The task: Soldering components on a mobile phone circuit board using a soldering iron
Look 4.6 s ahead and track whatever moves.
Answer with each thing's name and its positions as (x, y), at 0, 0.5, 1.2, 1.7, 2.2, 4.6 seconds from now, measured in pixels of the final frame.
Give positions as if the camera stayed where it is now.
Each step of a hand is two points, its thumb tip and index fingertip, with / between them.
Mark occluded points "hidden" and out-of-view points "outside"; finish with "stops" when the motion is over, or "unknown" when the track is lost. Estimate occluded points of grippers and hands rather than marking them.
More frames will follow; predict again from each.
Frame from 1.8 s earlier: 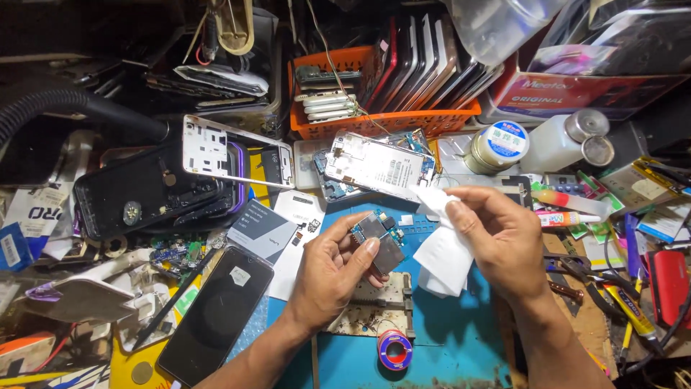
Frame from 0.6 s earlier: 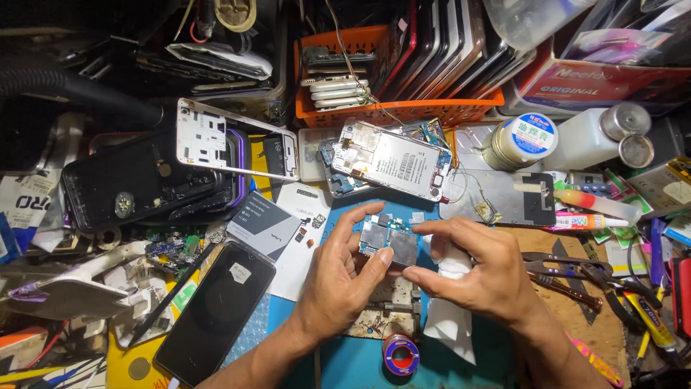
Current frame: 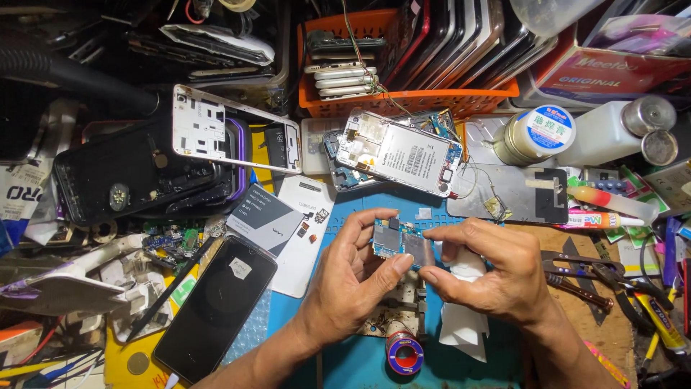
blue phone circuit board: (403, 243) (405, 245) (406, 249) (414, 257) (416, 272) (443, 308)
white tissue: (464, 308) (465, 309) (463, 302) (466, 301) (564, 299) (599, 314)
left hand: (406, 261)/(397, 215) (403, 265)/(398, 217) (417, 279)/(403, 218) (422, 284)/(411, 229) (422, 296)/(415, 240) (449, 333)/(447, 278)
right hand: (423, 269)/(428, 236) (426, 269)/(430, 239) (424, 267)/(423, 232) (437, 254)/(436, 222) (673, 302)/(684, 281) unknown

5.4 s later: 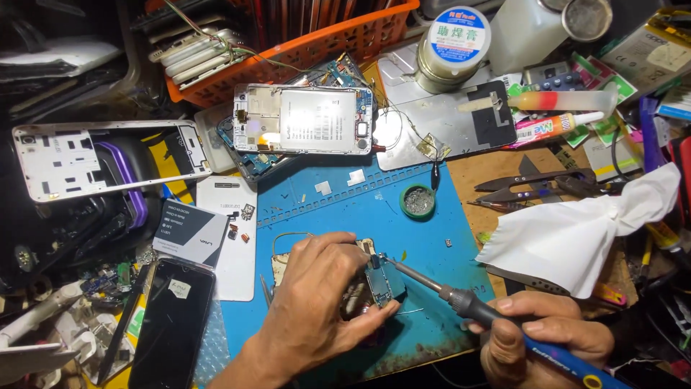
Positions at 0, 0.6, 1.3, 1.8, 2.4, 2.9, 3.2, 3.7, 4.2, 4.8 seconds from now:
blue-handled soldering iron: (486, 314) (483, 307) (485, 306) (485, 308) (480, 310) (470, 327) (458, 333) stops
right hand: (505, 318)/(542, 329) (507, 300)/(534, 321) (506, 303)/(536, 315) (504, 302)/(537, 315) (502, 303)/(537, 315) (483, 327)/(520, 341) (472, 342)/(503, 357) (479, 346)/(504, 354) (481, 343)/(505, 354) (488, 335)/(513, 354)

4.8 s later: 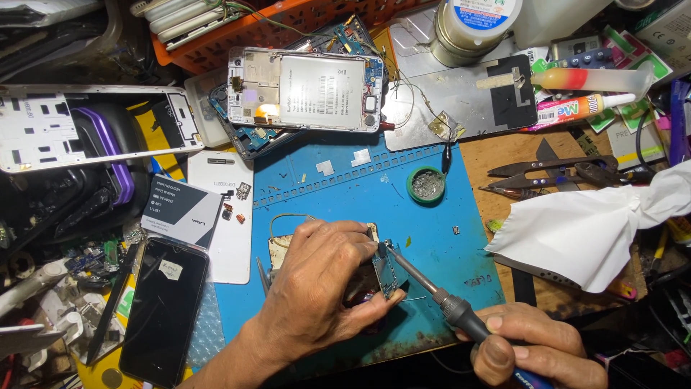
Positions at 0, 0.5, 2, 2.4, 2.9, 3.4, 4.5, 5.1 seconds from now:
right hand: (499, 330)/(526, 350) (499, 326)/(531, 349) (505, 326)/(533, 347) (503, 324)/(533, 346) (505, 323)/(537, 343) (500, 322)/(534, 340) stops

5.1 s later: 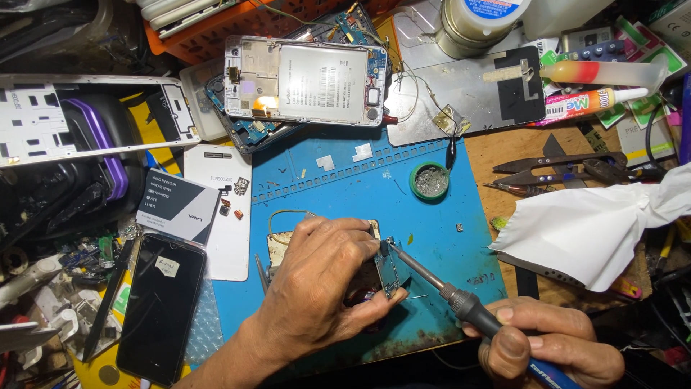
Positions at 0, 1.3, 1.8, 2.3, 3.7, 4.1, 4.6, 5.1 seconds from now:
left hand: (405, 292)/(375, 254) (404, 292)/(376, 255) (404, 291)/(375, 254) (404, 291)/(374, 254) (397, 288)/(371, 243) stops

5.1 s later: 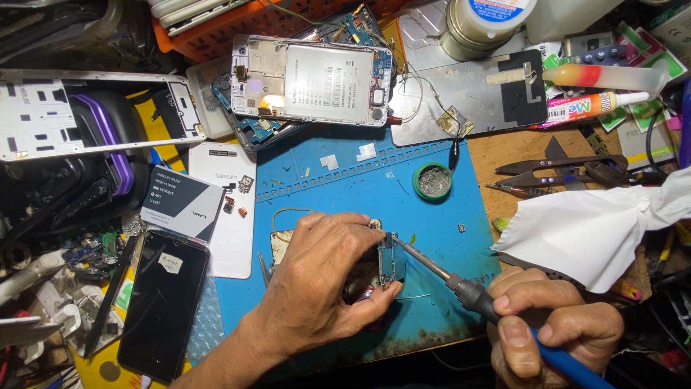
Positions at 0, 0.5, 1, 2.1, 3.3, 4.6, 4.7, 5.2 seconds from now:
blue-handled soldering iron: (491, 309) (484, 311) (484, 312) (491, 308) (480, 319) (475, 321) (475, 321) (470, 325)
right hand: (514, 316)/(553, 334) (503, 322)/(544, 341) (503, 323)/(542, 341) (521, 306)/(550, 320) (510, 328)/(536, 348) (505, 333)/(523, 356) (506, 333)/(525, 353) (498, 331)/(502, 364)

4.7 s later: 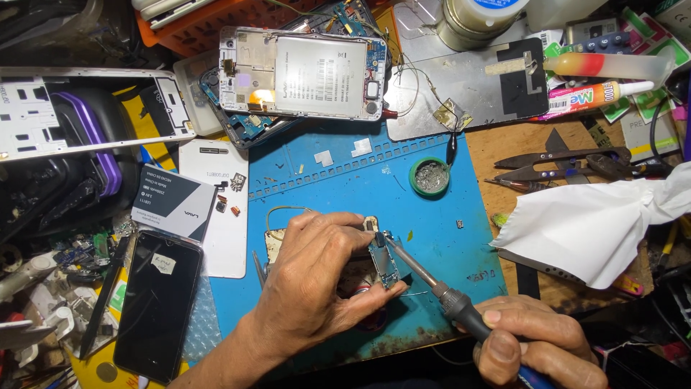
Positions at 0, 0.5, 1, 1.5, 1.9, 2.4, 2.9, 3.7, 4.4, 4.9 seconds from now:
blue phone circuit board: (385, 260) (385, 261) (385, 261) (386, 260) (386, 261) (385, 261) (385, 260) (374, 246) (377, 252) (412, 314)
blue-handled soldering iron: (472, 321) (466, 325) (468, 323) (468, 324) (467, 323) (464, 325) (480, 322) (487, 315) (491, 309) (510, 292)
left hand: (404, 286)/(368, 245) (405, 289)/(366, 245) (404, 288)/(367, 244) (404, 288)/(368, 244) (404, 287)/(367, 244) (403, 288)/(367, 244) (403, 289)/(366, 245) (379, 271)/(349, 224) (383, 283)/(357, 228) (418, 334)/(398, 281)
right hand: (503, 334)/(523, 354) (495, 332)/(499, 365) (499, 334)/(512, 362) (500, 333)/(509, 361) (499, 334)/(512, 364) (496, 331)/(491, 371) (516, 338)/(537, 355) (530, 324)/(552, 341) (529, 323)/(558, 337) (441, 302)/(448, 293)

